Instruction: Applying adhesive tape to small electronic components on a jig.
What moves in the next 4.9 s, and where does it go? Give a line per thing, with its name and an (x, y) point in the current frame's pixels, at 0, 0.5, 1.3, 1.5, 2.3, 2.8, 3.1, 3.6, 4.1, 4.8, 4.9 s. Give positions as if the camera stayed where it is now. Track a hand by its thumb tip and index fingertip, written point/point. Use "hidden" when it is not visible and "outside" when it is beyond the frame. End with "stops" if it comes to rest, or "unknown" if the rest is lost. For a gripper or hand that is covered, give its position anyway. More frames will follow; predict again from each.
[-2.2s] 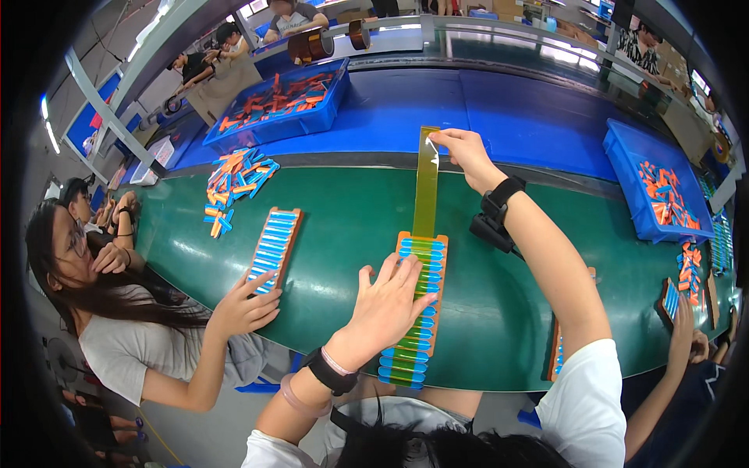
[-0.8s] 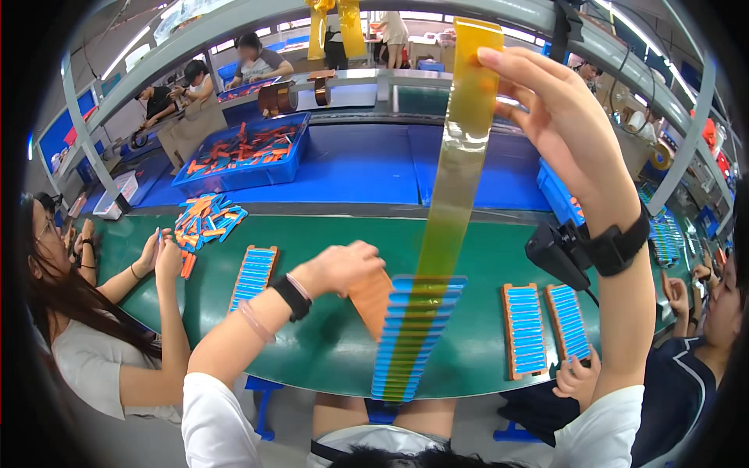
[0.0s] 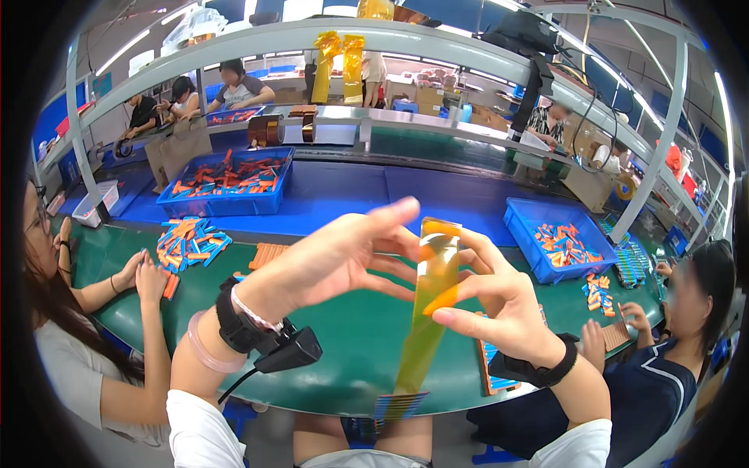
long yellow tape strip with blue components: (426, 322) (409, 351) (557, 325) (590, 338) (533, 358) (352, 385) (344, 314) (355, 330) (354, 332) stops
orange grooved jig: (496, 365) (496, 365) (496, 365) (494, 357) (404, 350) (348, 340) stops
left hand: (404, 199)/(425, 253) (429, 303)/(436, 305) (483, 268)/(505, 239) (471, 346)/(516, 338) (428, 328)/(441, 334) (343, 328)/(367, 334) (340, 367)/(364, 367) (383, 407)/(345, 383) (375, 401)/(363, 387) stops
right hand: (438, 324)/(435, 308) (447, 357)/(452, 340) (629, 254)/(599, 245) (647, 305)/(630, 285) (559, 364)/(562, 327) (396, 377)/(389, 338) (365, 205)/(365, 203) (352, 244)/(354, 249) (351, 258)/(355, 263) (346, 264)/(350, 269) (348, 264)/(352, 268)

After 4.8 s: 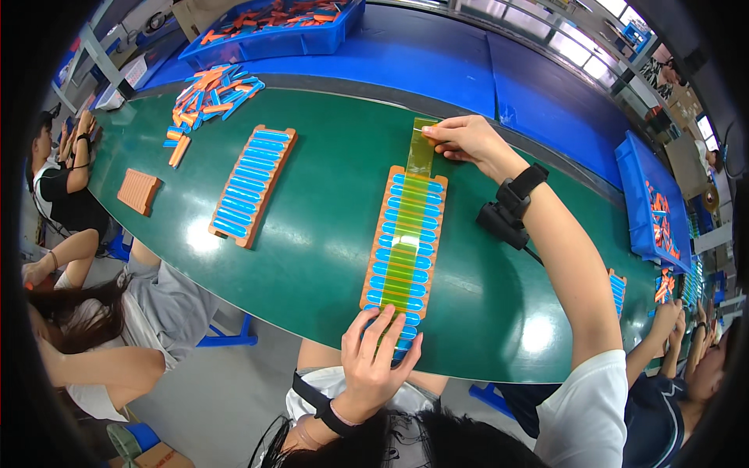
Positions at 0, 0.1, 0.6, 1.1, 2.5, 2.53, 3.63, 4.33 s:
left hand: (408, 340)/(401, 319) (409, 339)/(402, 319) (412, 337)/(404, 309) (422, 339)/(402, 308) (409, 313)/(397, 274) (409, 313)/(397, 273) (412, 259)/(407, 216) (411, 222)/(412, 179)

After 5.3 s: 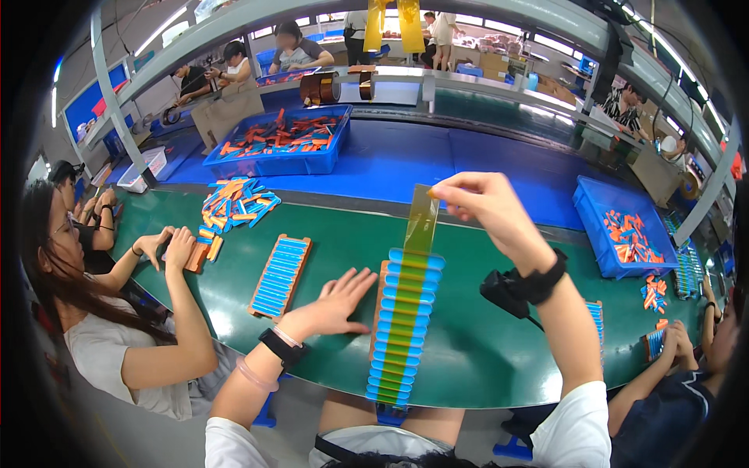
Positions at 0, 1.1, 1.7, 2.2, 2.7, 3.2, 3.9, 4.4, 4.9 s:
long yellow tape strip with blue components: (408, 298) (558, 377) (518, 379) (415, 411) (415, 416) (415, 418) (414, 406) (413, 398) (412, 400)
orange grooved jig: (384, 310) (502, 307) (528, 263) stops
black utility knife: hidden hidden hidden hidden hidden hidden hidden (565, 20) (477, 400)
left hand: (364, 326)/(369, 276) (481, 308)/(528, 279) (511, 281)/(509, 281) (396, 417)/(416, 414) (396, 415)/(415, 415) (404, 405)/(426, 405) (398, 394)/(415, 398) (404, 399)/(413, 399) (409, 402)/(414, 404)
right hand: (435, 194)/(431, 198) (632, 300)/(619, 288) (574, 329)/(564, 308) (423, 351)/(427, 348) (412, 358)/(438, 337) (510, 301)/(525, 290) outside (587, 46)/(581, 23) (442, 400)/(458, 392)

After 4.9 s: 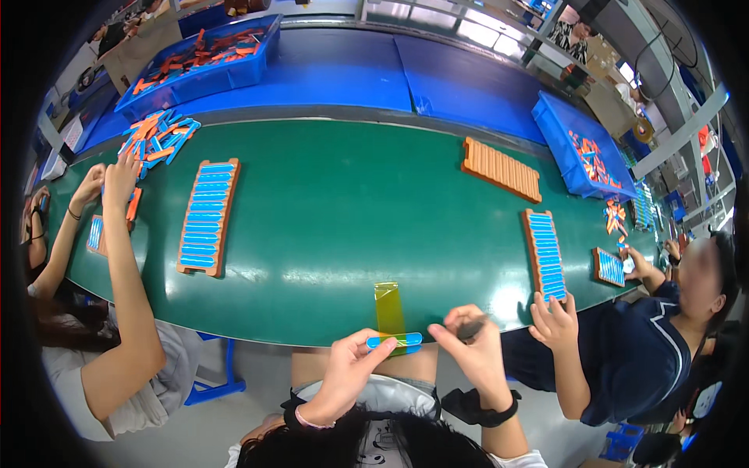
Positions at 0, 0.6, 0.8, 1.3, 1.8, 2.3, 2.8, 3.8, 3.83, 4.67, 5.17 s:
long yellow tape strip with blue components: (394, 339) (387, 343) (389, 345) (401, 350) (402, 351) (403, 353) (402, 354) (403, 354) (403, 354) hidden hidden
black utility knife: (470, 329) (426, 323) (428, 325) (452, 316) (413, 332) (409, 336) (405, 337) (430, 332) (430, 332) (517, 366) (514, 386)
left hand: (392, 343)/(396, 343) (385, 344)/(390, 344) (383, 344)/(388, 346) (384, 348)/(393, 345) (390, 348)/(403, 344) (390, 349)/(403, 344) (391, 349)/(402, 345) (389, 351)/(400, 347) (389, 353)/(399, 349) (328, 329)/(327, 319) (336, 321)/(339, 307)
right hand: (431, 335)/(445, 322) (397, 340)/(411, 342) (402, 341)/(412, 343) (435, 335)/(445, 313) (427, 344)/(431, 326) (423, 347)/(424, 328) (426, 345)/(418, 329) (455, 342)/(434, 326) (457, 341)/(437, 326) (512, 373)/(524, 357) (510, 391)/(520, 378)

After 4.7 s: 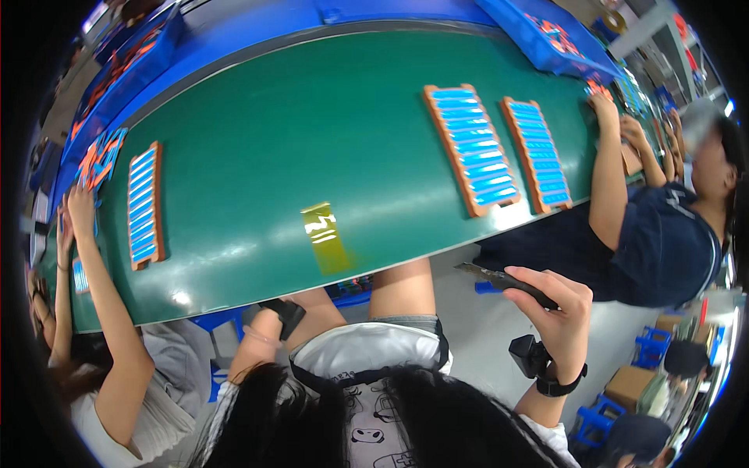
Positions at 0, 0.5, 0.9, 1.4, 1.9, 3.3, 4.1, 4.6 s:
black utility knife: (510, 283) (514, 309) (508, 306) (492, 294) (481, 290) hidden hidden hidden
short yellow tape piece: (325, 238) (325, 238) (325, 238) (325, 234) (324, 225) (201, 110) (239, 197) hidden
left hand: (311, 280)/(308, 271) (314, 270)/(313, 254) (320, 306)/(319, 267) (318, 277)/(323, 256) (313, 259)/(330, 240) (173, 120)/(169, 115) (220, 277)/(214, 276) (221, 252)/(206, 234)
right hand: (507, 294)/(517, 270) (511, 316)/(520, 297) (505, 312)/(514, 293) (490, 301)/(497, 281) (481, 297)/(488, 277) unknown

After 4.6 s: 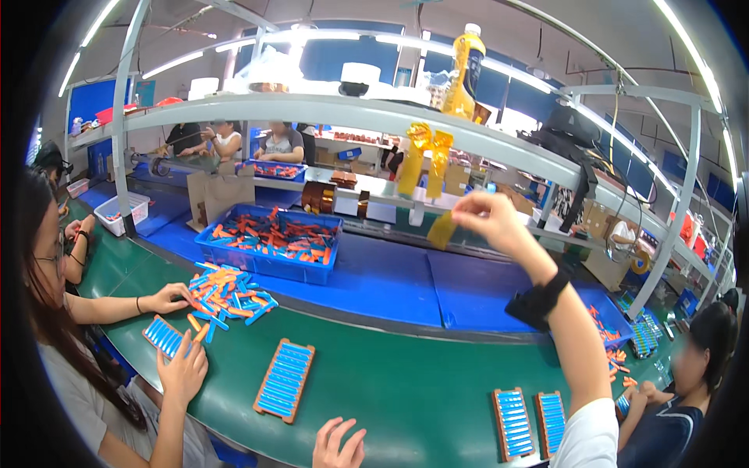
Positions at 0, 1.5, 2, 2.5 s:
short yellow tape piece: (442, 229) (442, 158) stops
right hand: (455, 219)/(456, 215) (453, 148)/(482, 134) (450, 320)/(457, 307) (442, 467)/(447, 459)

